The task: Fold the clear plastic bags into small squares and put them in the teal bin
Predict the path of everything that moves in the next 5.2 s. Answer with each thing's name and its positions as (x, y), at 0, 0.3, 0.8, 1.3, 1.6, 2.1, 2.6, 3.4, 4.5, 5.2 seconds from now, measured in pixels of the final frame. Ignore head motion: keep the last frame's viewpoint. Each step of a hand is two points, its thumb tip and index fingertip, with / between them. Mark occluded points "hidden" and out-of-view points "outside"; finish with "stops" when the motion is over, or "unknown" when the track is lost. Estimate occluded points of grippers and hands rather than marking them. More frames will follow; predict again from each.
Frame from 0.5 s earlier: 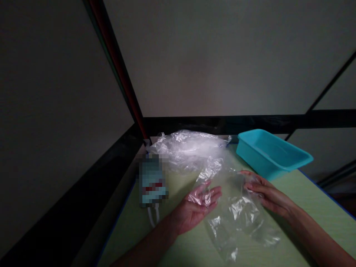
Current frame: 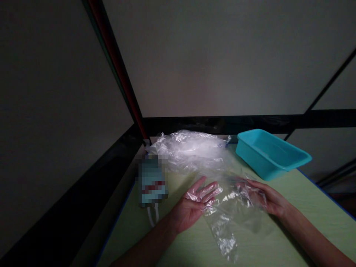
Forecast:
clear plastic bag: (229, 208) (234, 211) (246, 187) (226, 209) (225, 219) (227, 223) (226, 225) (227, 223) (230, 222) (223, 220)
left hand: (206, 210)/(207, 179) (205, 212)/(207, 179) (201, 203)/(204, 177) (195, 186)/(197, 173) (191, 185)/(191, 177) (217, 222)/(218, 196) (211, 221)/(214, 194) (217, 225)/(215, 196) (241, 214)/(226, 182) (213, 215)/(204, 185)

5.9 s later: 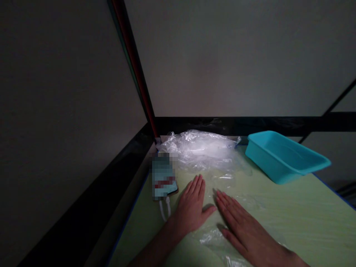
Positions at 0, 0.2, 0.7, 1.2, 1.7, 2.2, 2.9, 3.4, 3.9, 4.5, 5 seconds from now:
clear plastic bag: (225, 221) (225, 221) (229, 223) (229, 221) (232, 228) (230, 228) (231, 227) (232, 226) (232, 228) (235, 219) (235, 221)
left hand: (215, 209)/(206, 182) (216, 209)/(206, 182) (216, 208)/(207, 180) (270, 247)/(253, 204) (218, 219)/(217, 190) unknown
right hand: (225, 231)/(218, 200) (237, 243)/(231, 207) (259, 251)/(254, 213) (257, 253)/(255, 216) (258, 252)/(252, 213) (234, 264)/(235, 216) outside/(246, 233) (248, 266)/(243, 231) outside/(255, 238) (238, 189)/(235, 182) (238, 194)/(235, 186)

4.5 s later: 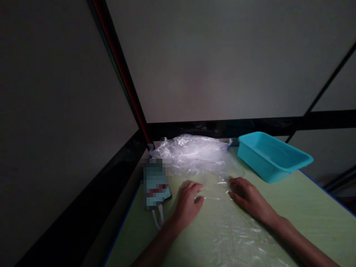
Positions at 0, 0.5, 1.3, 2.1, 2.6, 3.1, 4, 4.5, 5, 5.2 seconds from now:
clear plastic bag: (229, 222) (229, 224) (231, 228) (230, 229) (229, 227) (227, 222) (228, 215) (228, 217) (226, 216) (225, 215)
left hand: (199, 198)/(204, 189) (199, 199)/(203, 189) (197, 196)/(202, 198) (194, 194)/(197, 197) (193, 192)/(197, 193) (194, 188)/(197, 188) (191, 235)/(201, 236) (192, 249)/(200, 254) (190, 249)/(198, 245) (188, 247)/(195, 229)
right hand: (231, 191)/(228, 184) (231, 196)/(228, 188) (246, 208)/(240, 201) (250, 205)/(252, 207) (253, 195)/(255, 201) (254, 181)/(250, 184) (285, 223)/(276, 222) outside unknown

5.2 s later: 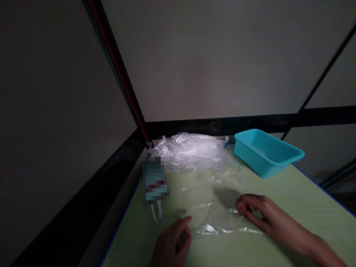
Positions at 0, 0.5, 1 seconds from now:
left hand: (186, 238)/(192, 221) (231, 246)/(228, 222) (253, 265)/(226, 213)
right hand: (240, 209)/(239, 217) (228, 209)/(216, 199) (221, 224)/(210, 198)

